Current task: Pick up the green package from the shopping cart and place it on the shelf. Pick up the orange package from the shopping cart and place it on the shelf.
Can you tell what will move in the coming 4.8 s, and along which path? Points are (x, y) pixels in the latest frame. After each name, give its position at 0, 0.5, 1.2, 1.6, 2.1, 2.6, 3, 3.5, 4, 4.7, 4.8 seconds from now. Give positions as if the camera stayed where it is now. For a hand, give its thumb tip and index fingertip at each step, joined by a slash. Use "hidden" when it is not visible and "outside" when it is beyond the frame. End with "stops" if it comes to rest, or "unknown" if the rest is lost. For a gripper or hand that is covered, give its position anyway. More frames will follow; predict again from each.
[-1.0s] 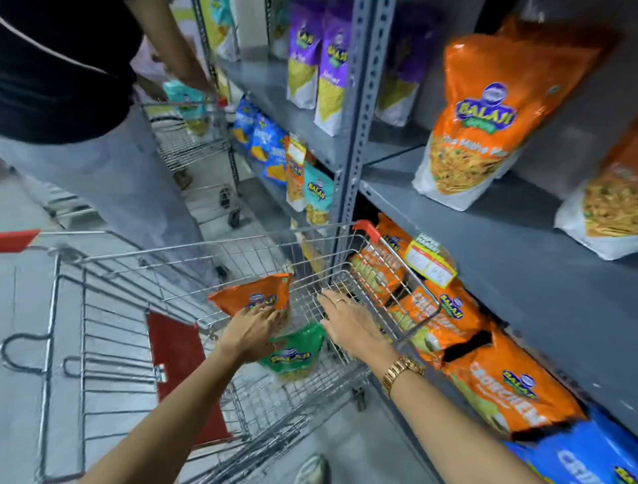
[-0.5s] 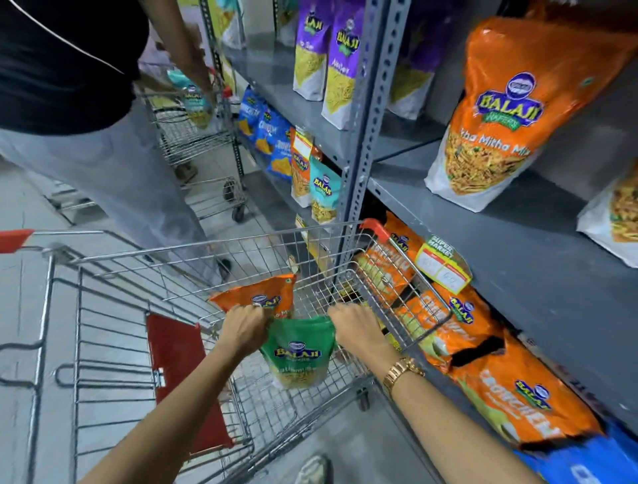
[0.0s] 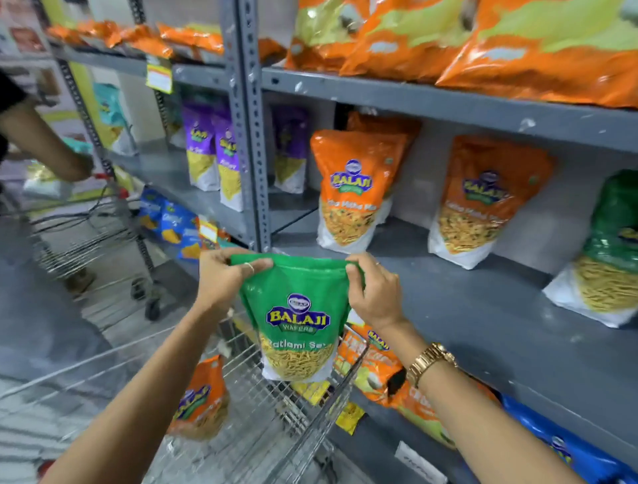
green Ratlami Sev pouch: (297, 317) (459, 273) outside outside outside stops
orange Tikha Mitha Mix pouch: (199, 401) (199, 401) (199, 401) (199, 401) (199, 401) (199, 401) (181, 394) (193, 391) (241, 313) (424, 241) (441, 236)
left hand: (270, 265)/(264, 264) (456, 193)/(451, 191) outside outside/(632, 207) (418, 233)/(414, 234) (231, 316)/(231, 311) (152, 401)/(158, 391) (162, 382)/(172, 376) (221, 274)/(208, 259) (411, 162)/(404, 153) (426, 160)/(415, 153)
right hand: (353, 262)/(349, 263) (586, 207)/(575, 207) outside outside (505, 247)/(495, 246) (290, 296)/(288, 294) (210, 366)/(206, 348) (235, 353)/(228, 352) (291, 274)/(290, 276) (495, 191)/(493, 185) (511, 189)/(508, 183)

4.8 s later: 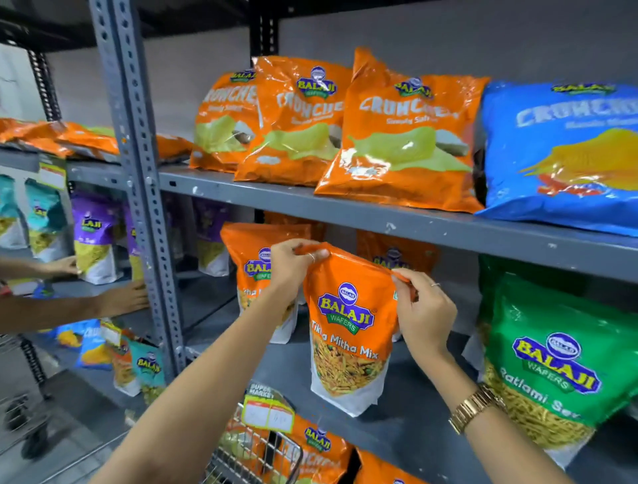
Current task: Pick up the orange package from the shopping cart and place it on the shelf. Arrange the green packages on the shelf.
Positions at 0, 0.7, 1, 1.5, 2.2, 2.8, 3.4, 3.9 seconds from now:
orange Tikha Mitha Mix pouch: (349, 325) (368, 318) (370, 318) (370, 318) (367, 312) stops
left hand: (328, 250)/(318, 242) (335, 266)/(315, 255) (285, 313)/(238, 296) (288, 326)/(244, 307) (278, 327)/(237, 302) (296, 344)/(280, 323) (442, 384)/(429, 360) (592, 463)/(518, 378)
right hand: (399, 277)/(397, 271) (375, 338)/(400, 321) (356, 364)/(386, 340) (360, 364)/(380, 344) (361, 359)/(375, 342) (406, 392)/(416, 359) (610, 457)/(606, 433) outside

